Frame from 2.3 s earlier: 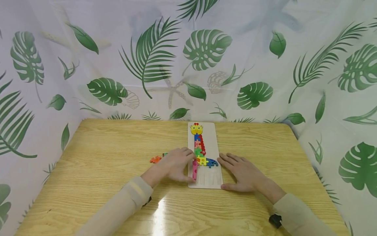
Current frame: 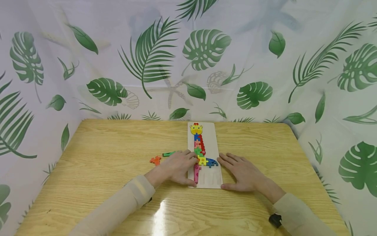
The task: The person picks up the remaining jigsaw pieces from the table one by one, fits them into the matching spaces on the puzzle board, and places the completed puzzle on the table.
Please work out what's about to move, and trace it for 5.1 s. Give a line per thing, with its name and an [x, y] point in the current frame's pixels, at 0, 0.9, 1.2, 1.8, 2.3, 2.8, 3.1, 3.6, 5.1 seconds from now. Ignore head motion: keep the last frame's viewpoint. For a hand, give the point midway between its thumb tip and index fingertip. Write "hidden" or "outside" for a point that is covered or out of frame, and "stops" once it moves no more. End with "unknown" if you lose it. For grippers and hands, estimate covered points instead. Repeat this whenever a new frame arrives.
light green giraffe leg puzzle piece: [168, 155] [168, 155] [168, 155] [168, 155] [168, 155] [168, 155] [176, 154] [177, 153] [175, 148]
left hand: [203, 169] [203, 167] [202, 166] [193, 162] [189, 158] [186, 156] [185, 154] [185, 152] [182, 148]

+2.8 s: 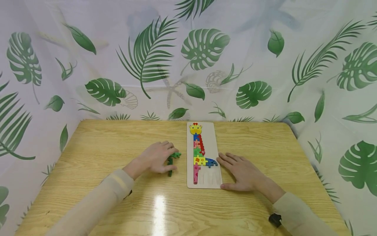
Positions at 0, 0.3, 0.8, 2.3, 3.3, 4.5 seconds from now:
light green giraffe leg puzzle piece: [175, 155] [174, 155] [174, 154] [172, 149] [170, 146] [164, 144]
left hand: [185, 156] [184, 154] [185, 152] [182, 148] [178, 146] [173, 141]

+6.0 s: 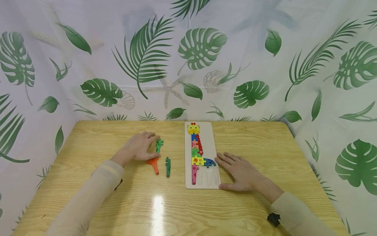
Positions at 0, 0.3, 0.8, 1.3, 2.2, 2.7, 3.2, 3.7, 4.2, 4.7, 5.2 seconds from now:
light green giraffe leg puzzle piece: [159, 146] [159, 146] [160, 146] [160, 145] [160, 146] [161, 145] [166, 149] [170, 152] [176, 155] [182, 159] [186, 162]
left hand: [169, 143] [169, 143] [170, 144] [171, 144] [170, 143] [171, 143] [175, 147] [179, 149] [184, 152] [190, 155] [193, 159]

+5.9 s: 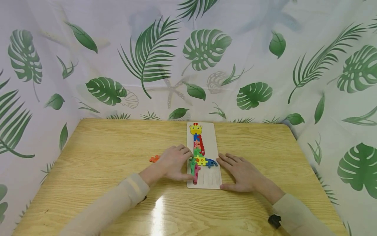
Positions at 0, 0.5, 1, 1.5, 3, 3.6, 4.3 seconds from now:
light green giraffe leg puzzle piece: [193, 166] [196, 168] [199, 170] [200, 171] stops
left hand: [200, 162] [202, 164] [204, 166] [206, 167] stops

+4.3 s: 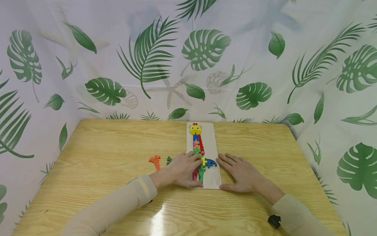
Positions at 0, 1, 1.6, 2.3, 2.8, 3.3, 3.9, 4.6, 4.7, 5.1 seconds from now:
left hand: [208, 169] [207, 168] [202, 164] [192, 161] [182, 159] [173, 156] [167, 158] [165, 160] stops

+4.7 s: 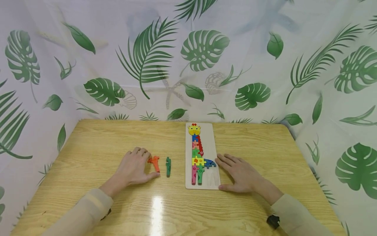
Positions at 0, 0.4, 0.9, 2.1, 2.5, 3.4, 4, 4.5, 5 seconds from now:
orange giraffe leg puzzle piece: [155, 163] [155, 163] [155, 162] [155, 162] [157, 162] [163, 168] [169, 168] [173, 170] [178, 174]
left hand: [164, 160] [164, 161] [163, 161] [163, 161] [165, 161] [171, 165] [176, 166] [180, 168] [184, 171]

